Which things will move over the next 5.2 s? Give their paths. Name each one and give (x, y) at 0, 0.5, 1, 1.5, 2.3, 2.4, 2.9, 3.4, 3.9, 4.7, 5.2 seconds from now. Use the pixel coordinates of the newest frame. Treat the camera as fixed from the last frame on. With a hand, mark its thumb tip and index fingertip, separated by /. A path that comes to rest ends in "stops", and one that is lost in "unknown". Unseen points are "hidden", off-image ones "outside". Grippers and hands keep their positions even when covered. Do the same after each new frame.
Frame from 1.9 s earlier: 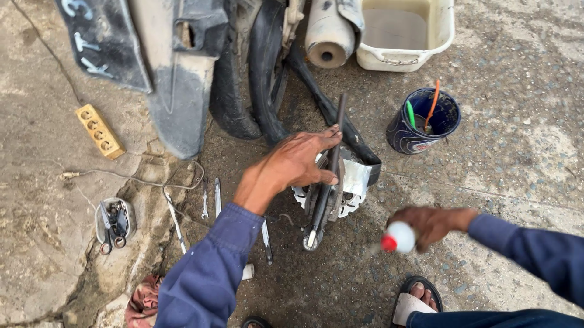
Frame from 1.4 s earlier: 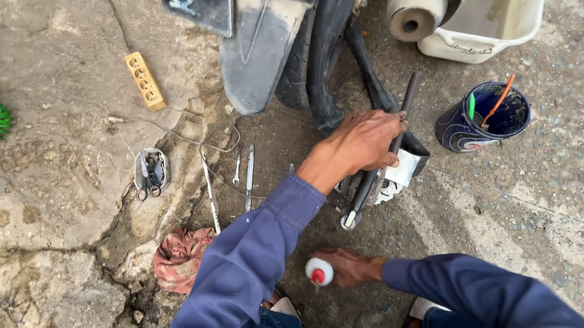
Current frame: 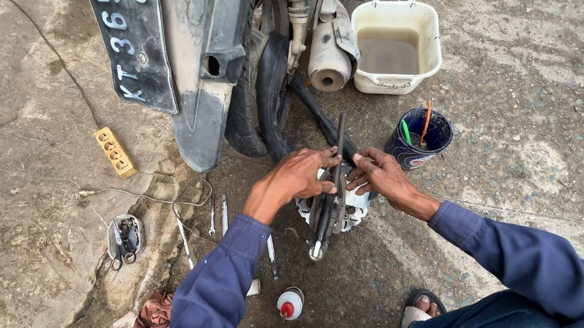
white plastic bottle with red cap: (290, 304) (290, 304) (290, 304) (290, 304) (170, 275) (147, 273) (166, 264) (177, 253) (183, 255) stops
long thin metal tire lever: (183, 237) (183, 237) (183, 237) (183, 237) (183, 237) (183, 237) (183, 237) (191, 246) (198, 247) stops
left hand: (333, 192)/(337, 158) (334, 195)/(334, 134) (332, 191)/(334, 138) (276, 273)/(273, 237) (196, 269)/(170, 264) (170, 264)/(138, 268) (187, 255)/(168, 255) (197, 247)/(170, 245) (174, 279)/(148, 274) (375, 157)/(363, 140) (366, 148)/(357, 152)
right hand: (357, 157)/(351, 158) (339, 143)/(345, 150) (335, 140)/(340, 144) (339, 138)/(348, 139) (337, 136)/(345, 143) (337, 135)/(346, 143) (345, 136)/(351, 146) (346, 137)/(355, 147) (339, 137)/(346, 146) (335, 152)/(326, 155) (336, 147)/(325, 156)

